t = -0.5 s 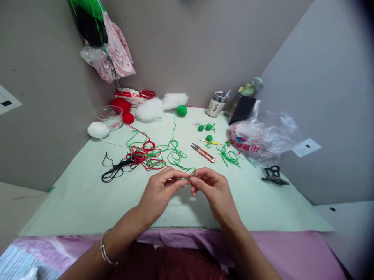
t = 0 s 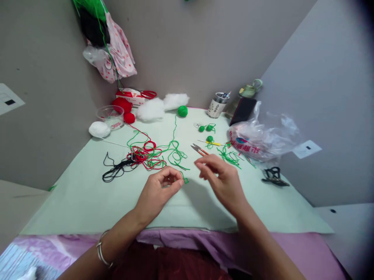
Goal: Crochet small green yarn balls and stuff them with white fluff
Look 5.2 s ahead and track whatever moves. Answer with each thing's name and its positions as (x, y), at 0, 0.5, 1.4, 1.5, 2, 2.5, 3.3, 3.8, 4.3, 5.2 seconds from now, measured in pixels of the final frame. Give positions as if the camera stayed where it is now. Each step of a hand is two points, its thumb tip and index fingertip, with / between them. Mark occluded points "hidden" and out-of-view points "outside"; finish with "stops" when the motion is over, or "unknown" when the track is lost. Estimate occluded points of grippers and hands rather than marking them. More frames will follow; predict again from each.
green yarn strand: (185, 180) (182, 179) (185, 182) (186, 183) (186, 184) (189, 188) (187, 187) (186, 187) (188, 188) (196, 188)
yellow-handled crochet hook: (214, 143) (213, 144) (225, 172) (224, 176) (227, 208) (220, 217) (220, 206) (223, 187) stops
left hand: (184, 180)/(181, 183) (179, 178)/(177, 182) (183, 182)/(180, 183) (185, 184)/(181, 186) (186, 185)/(182, 188) (190, 188)/(186, 190) (187, 187)/(185, 188) (187, 186)/(183, 190) (189, 187)/(184, 190) (179, 179)/(169, 192)
right hand: (198, 163)/(195, 166) (220, 146)/(216, 145) (210, 177)/(206, 178) (206, 180)/(204, 182) (207, 198)/(198, 200) (200, 204)/(191, 200) (199, 196)/(190, 190) (210, 184)/(199, 189) (211, 183)/(201, 187) (208, 183)/(200, 184)

